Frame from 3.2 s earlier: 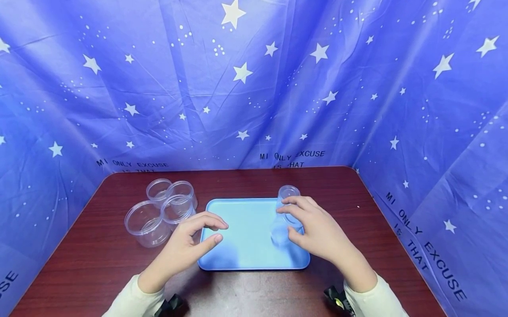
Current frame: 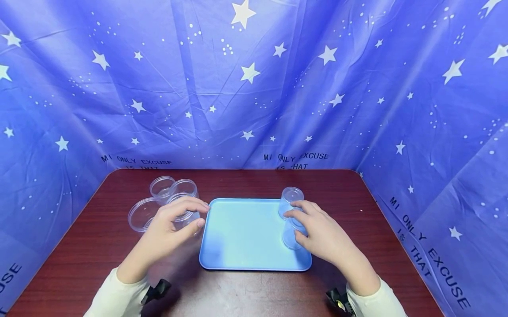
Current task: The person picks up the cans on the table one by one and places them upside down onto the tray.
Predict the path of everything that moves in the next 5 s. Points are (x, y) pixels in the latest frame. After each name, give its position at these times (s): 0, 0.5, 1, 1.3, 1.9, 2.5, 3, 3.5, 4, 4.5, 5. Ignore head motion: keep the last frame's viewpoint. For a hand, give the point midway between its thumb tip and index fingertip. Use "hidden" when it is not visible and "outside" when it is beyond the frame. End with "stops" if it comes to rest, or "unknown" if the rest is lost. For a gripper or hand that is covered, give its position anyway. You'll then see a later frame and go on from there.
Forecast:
left hand: (211, 219) (200, 209) (197, 204) stops

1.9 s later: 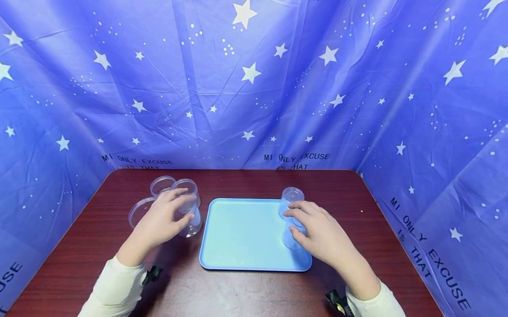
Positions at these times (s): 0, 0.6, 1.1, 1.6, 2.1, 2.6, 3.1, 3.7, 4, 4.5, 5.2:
tall clear plastic jar: (185, 216) (185, 216) (186, 215) (186, 215) (186, 215) (187, 213) (190, 210) (199, 206) (203, 205) (213, 207) (222, 209)

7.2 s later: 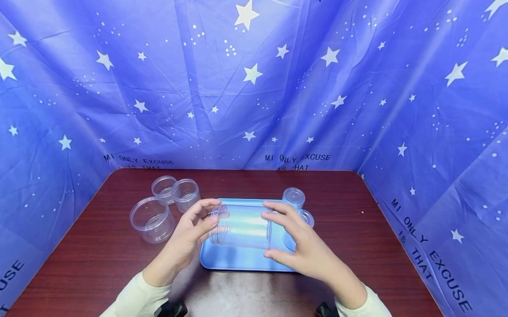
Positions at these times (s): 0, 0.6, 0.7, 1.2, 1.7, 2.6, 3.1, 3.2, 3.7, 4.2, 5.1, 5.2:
tall clear plastic jar: (242, 225) (243, 227) (244, 227) (245, 225) (245, 221) (249, 210) (256, 200) (257, 199) (259, 193) (259, 191) (259, 198) (260, 200)
left hand: (225, 212) (227, 213) (227, 213) (227, 215) (225, 213) (224, 211) (225, 213) (225, 213) (229, 217) (231, 220) (234, 224) (234, 224)
right hand: (269, 236) (269, 236) (269, 236) (272, 233) (272, 227) (276, 212) (278, 199) (277, 197) (270, 188) (264, 184) (263, 188) (263, 190)

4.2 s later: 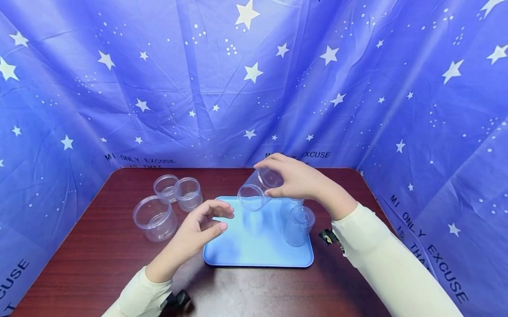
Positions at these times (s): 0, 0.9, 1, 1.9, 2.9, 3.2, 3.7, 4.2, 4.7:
tall clear plastic jar: (260, 188) (260, 195) (261, 197) (264, 200) stops
right hand: (265, 181) (264, 186) (265, 188) (266, 195) (263, 196) (264, 196) (263, 196) (263, 197) (263, 192)

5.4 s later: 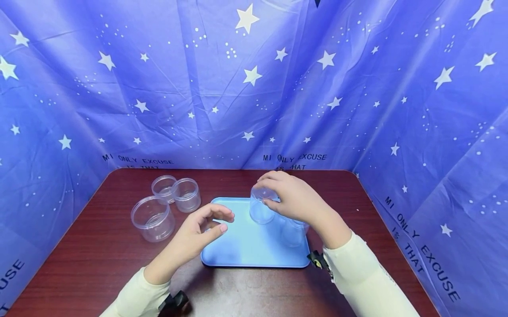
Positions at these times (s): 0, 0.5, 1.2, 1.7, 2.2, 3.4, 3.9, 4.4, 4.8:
left hand: (235, 222) (235, 222) (236, 222) (236, 223) (223, 212) (180, 204) (175, 205) (176, 209) (176, 210)
right hand: (266, 196) (270, 209) (275, 226) (274, 231) (274, 233) (272, 240) stops

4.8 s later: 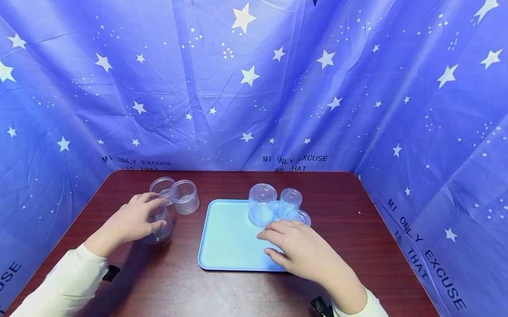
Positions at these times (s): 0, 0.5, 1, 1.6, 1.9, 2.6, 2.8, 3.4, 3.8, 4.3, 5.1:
wide clear plastic jar: (152, 221) (153, 221) (153, 221) (156, 214) (163, 210) (178, 208) (181, 207) (192, 206) (200, 206) (209, 208) (224, 214)
left hand: (173, 212) (172, 214) (171, 214) (168, 206) (172, 201) (184, 199) (185, 199) (189, 197) (193, 198) (198, 200) (211, 208)
right hand: (269, 246) (269, 247) (270, 247) (273, 243) (274, 241) (275, 238) (277, 237) (279, 233) (280, 232) (283, 226) (279, 222)

